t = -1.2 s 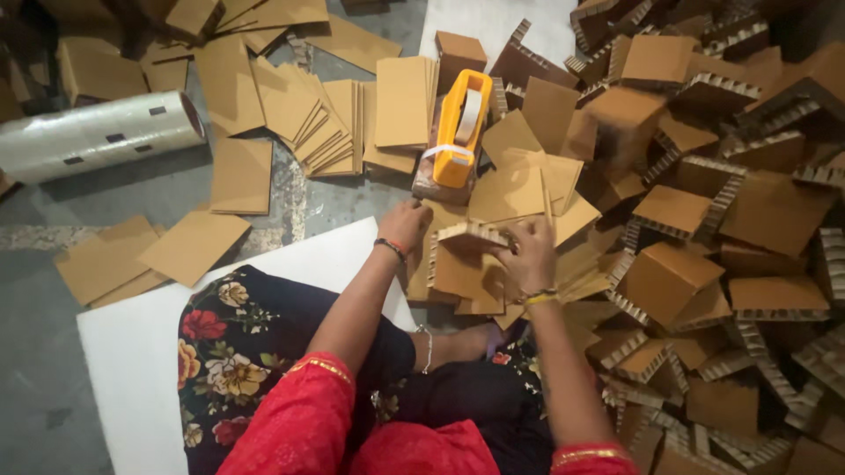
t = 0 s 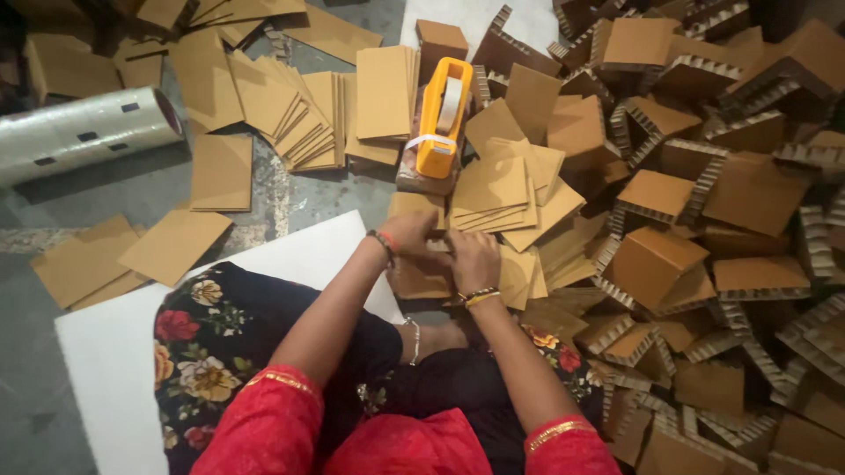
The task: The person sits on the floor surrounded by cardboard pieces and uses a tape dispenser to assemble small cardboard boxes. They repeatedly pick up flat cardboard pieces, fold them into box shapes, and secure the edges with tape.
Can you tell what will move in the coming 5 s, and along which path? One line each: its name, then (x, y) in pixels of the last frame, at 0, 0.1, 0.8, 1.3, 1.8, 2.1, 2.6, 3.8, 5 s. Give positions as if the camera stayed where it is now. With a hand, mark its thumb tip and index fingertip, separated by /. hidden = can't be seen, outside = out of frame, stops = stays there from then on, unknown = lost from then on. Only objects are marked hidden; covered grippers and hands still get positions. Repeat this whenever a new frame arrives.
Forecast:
L-shaped honeycomb cardboard piece: (426, 265) (427, 266) (429, 262) (428, 253) (418, 252) (421, 245) (420, 250) (432, 234) (434, 202)
flat tan cardboard sheet: (491, 185) (491, 185) (489, 185) (513, 184) (437, 223) (434, 218) (431, 218) (437, 212) hidden
left hand: (441, 257)/(429, 228) (431, 242)/(431, 225) (422, 243)/(426, 230) (414, 229)/(425, 218) (411, 232)/(424, 219) (424, 250)/(423, 223) (420, 228)/(421, 217) (417, 223)/(424, 210) (416, 195)/(418, 182)
right hand: (447, 249)/(450, 238) (444, 253)/(450, 239) (476, 211)/(508, 177) (539, 199)/(550, 183) (437, 248)/(437, 226) (426, 246)/(425, 231) (428, 248)/(428, 230) (432, 244)/(443, 211) (424, 209)/(442, 184)

